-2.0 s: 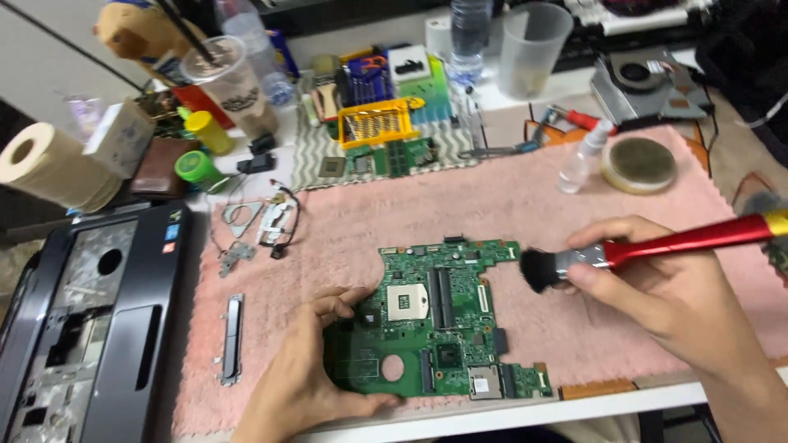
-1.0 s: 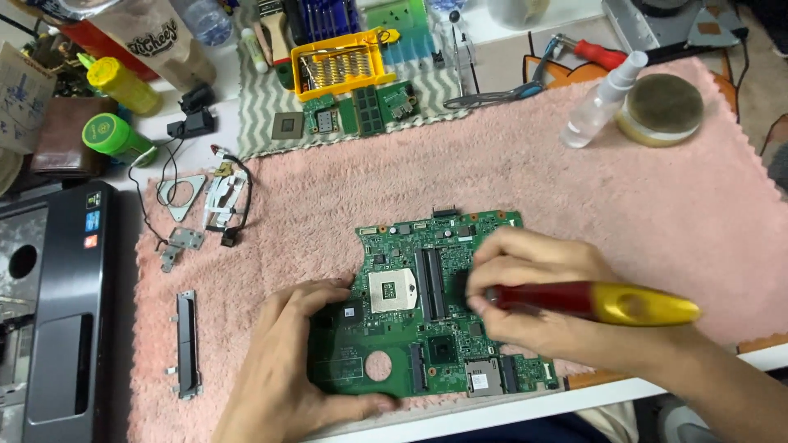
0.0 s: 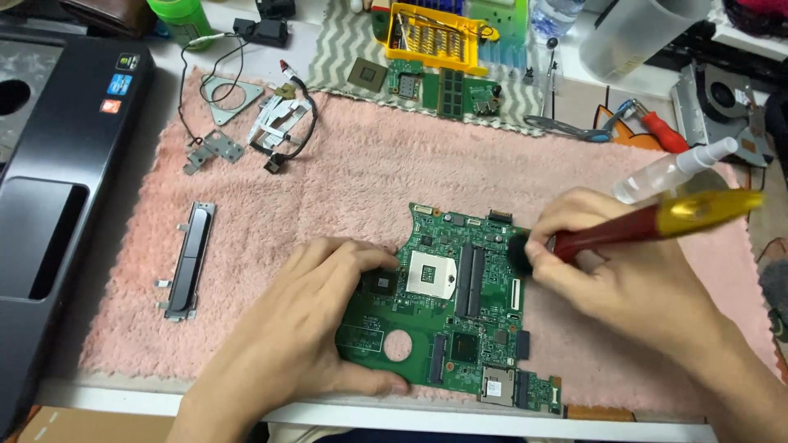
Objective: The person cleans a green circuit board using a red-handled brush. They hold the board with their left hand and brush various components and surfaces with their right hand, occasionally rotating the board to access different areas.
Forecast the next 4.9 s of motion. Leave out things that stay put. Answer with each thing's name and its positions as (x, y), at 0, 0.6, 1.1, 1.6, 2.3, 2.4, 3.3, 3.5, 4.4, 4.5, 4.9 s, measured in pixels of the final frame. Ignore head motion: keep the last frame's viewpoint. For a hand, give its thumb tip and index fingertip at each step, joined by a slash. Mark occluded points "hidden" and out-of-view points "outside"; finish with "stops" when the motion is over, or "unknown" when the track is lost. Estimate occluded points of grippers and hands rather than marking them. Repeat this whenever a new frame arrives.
green circuit board: (448, 303) (442, 302) (442, 305) (442, 308) (442, 307) (446, 307) (484, 321) (513, 345) (514, 252) (515, 251) (469, 247)
red-handled brush: (628, 228) (502, 229) (551, 266) (553, 287) (569, 302) (588, 258) (712, 289) (757, 272) (763, 343) (754, 348) (752, 359)
left hand: (409, 398)/(392, 269) (407, 399)/(389, 273) (405, 397)/(385, 276) (405, 399)/(386, 281) (403, 398)/(386, 279) (406, 400)/(387, 275) (412, 394)/(381, 312) outside/(453, 292) (366, 273)/(397, 257) (374, 271)/(405, 238) (364, 259)/(365, 207)
right hand: (534, 253)/(537, 255) (474, 269)/(475, 241) (481, 284)/(475, 263) (484, 309)/(472, 301) (485, 328)/(482, 332) (498, 295)/(493, 276) (689, 286)/(660, 311) (706, 286)/(687, 332) (703, 316)/(735, 339) (691, 330)/(725, 337) (732, 361)/(697, 393)

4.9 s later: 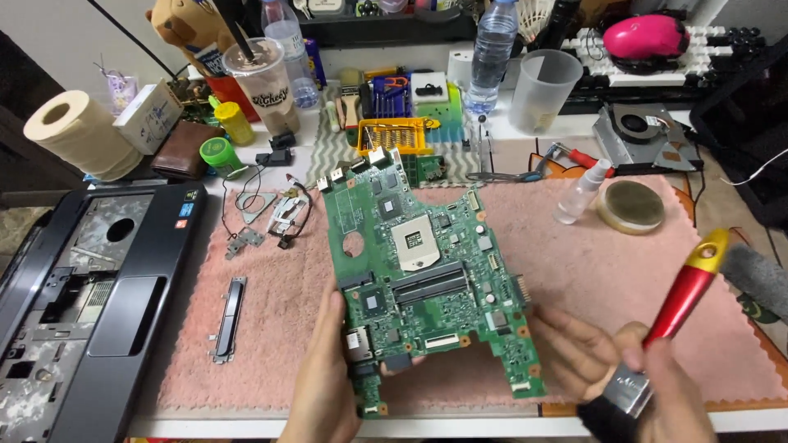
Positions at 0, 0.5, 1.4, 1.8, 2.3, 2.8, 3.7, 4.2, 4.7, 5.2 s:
green circuit board: (421, 278) (427, 312) (416, 313) (419, 296) (410, 297) (407, 301) (422, 285) stops
red-handled brush: (662, 330) (676, 296) (623, 279) (526, 252) (434, 254) (456, 233) (542, 272) (564, 228) (512, 251) (523, 240)
left hand: (336, 294)/(344, 263) (342, 302)/(354, 274) (376, 248)/(401, 235) (404, 262)/(396, 220) (381, 413)/(347, 259) (373, 414)/(354, 253) (385, 404)/(342, 246) (410, 403)/(347, 260) stops
right hand: (645, 334)/(634, 370) (675, 289)/(624, 289) (565, 294)/(551, 272) (479, 280)/(466, 273) (427, 286)/(448, 298) (441, 266)/(440, 268) (524, 268)/(490, 288) (515, 255)/(503, 258) (467, 269)/(463, 259) (482, 260)/(478, 253)

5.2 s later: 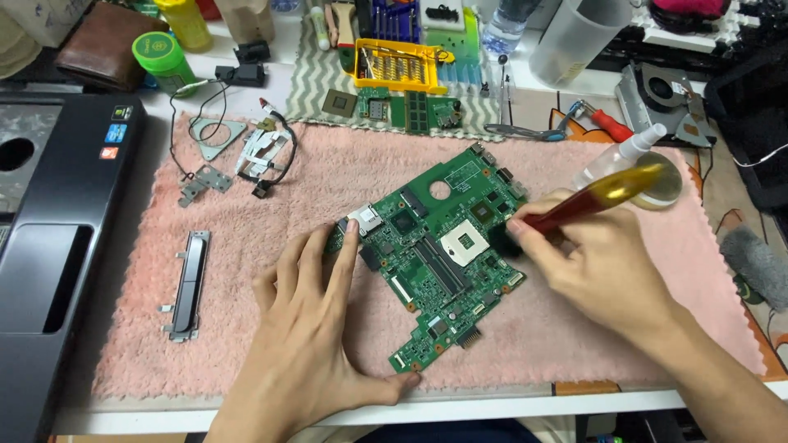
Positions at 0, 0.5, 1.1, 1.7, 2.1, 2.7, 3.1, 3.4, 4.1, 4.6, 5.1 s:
green circuit board: (436, 252) (438, 252) (437, 252) (434, 253) (436, 254) (438, 251) (439, 252) (438, 251) (440, 251) (438, 252) (449, 263)
red-handled brush: (569, 209) (566, 211) (534, 256) (533, 261) (537, 271) (529, 258) (531, 247) (549, 247) (577, 229) (605, 245) (661, 250)
left hand: (419, 389)/(353, 224) (420, 389)/(353, 226) (420, 386)/(384, 247) (414, 384)/(384, 243) (415, 383)/(382, 243) (417, 382)/(388, 243) (418, 382)/(387, 244) (418, 383)/(383, 246) (419, 381)/(385, 246) (414, 384)/(384, 244) (465, 403)/(385, 251)
right hand: (516, 229)/(508, 220) (519, 224)/(511, 221) (488, 283)/(492, 298) (482, 274)/(491, 305) (498, 292)/(494, 302) (494, 277)/(498, 294) (489, 266)/(476, 271) (509, 278)/(521, 307) (535, 252)/(536, 280) (544, 259)/(535, 249) (591, 247)/(579, 231)

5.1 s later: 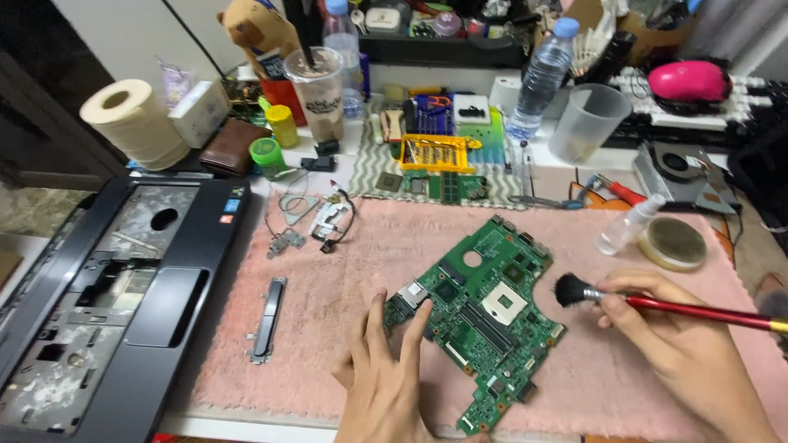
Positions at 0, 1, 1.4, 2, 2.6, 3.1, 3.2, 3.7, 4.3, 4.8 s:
red-handled brush: (677, 309) (572, 304) (562, 320) (599, 293) (552, 372) (554, 353) (570, 330) (571, 331) (526, 401) (537, 383)
left hand: outside/(426, 301) outside/(440, 326) outside/(439, 326) outside/(440, 326) outside/(441, 323) outside/(441, 329) outside/(442, 328) outside/(438, 329) stops
right hand: (610, 304)/(600, 291) (526, 323)/(523, 339) (522, 342)/(526, 345) (562, 307)/(555, 310) (521, 383)/(533, 387) (514, 371)/(517, 370) (536, 337)/(536, 353) (531, 344)/(528, 363) (490, 409)/(497, 413) (503, 396)/(506, 395)

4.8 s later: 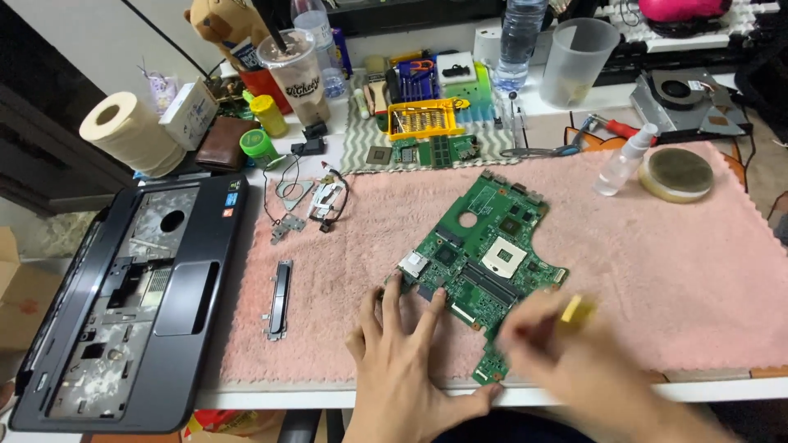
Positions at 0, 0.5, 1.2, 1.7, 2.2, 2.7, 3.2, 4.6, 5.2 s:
green circuit board: (481, 273) (482, 274) (484, 274) (482, 272) (449, 271) stops
red-handled brush: (542, 327) (650, 231) (663, 246) (666, 249) (664, 231) (537, 270) (574, 297) (485, 270) (610, 222)
left hand: (504, 396)/(442, 293) (503, 397)/(438, 281) (431, 254)/(411, 243) (410, 264)/(418, 267) (391, 296)/(380, 294) (463, 327)/(430, 243) (464, 325)/(434, 245) (466, 342)/(430, 245) (466, 336)/(430, 247)
right hand: (509, 343)/(514, 343) (590, 256)/(585, 254) (612, 259)/(603, 263) (621, 259)/(614, 260) (590, 265)/(584, 244) (504, 297)/(518, 304) (527, 314)/(520, 314) (461, 295)/(468, 296) (542, 254)/(534, 235)

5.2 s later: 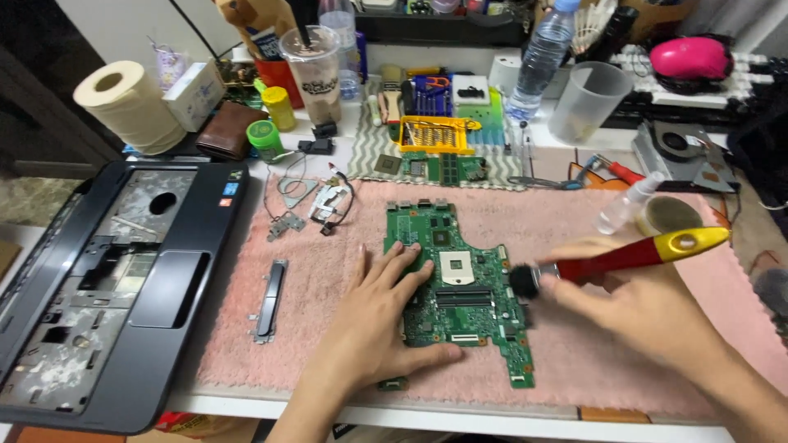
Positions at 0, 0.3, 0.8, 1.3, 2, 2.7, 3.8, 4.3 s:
red-handled brush: (613, 261) (583, 226) (558, 321) (529, 225) (546, 250) (513, 243) (519, 317) (593, 342)
left hand: (461, 358)/(431, 263) (461, 348)/(431, 262) (465, 347)/(430, 264) (462, 348)/(430, 264) (462, 328)/(431, 263) (459, 330)/(428, 263) (455, 349)/(416, 238) (460, 332)/(428, 237)
right hand: (544, 284)/(536, 263) (531, 238)/(519, 231) (521, 328)/(523, 342) (496, 248)/(504, 281) (506, 266)/(515, 295) (478, 262)/(478, 282) (470, 325)/(458, 313) (536, 349)/(520, 333)

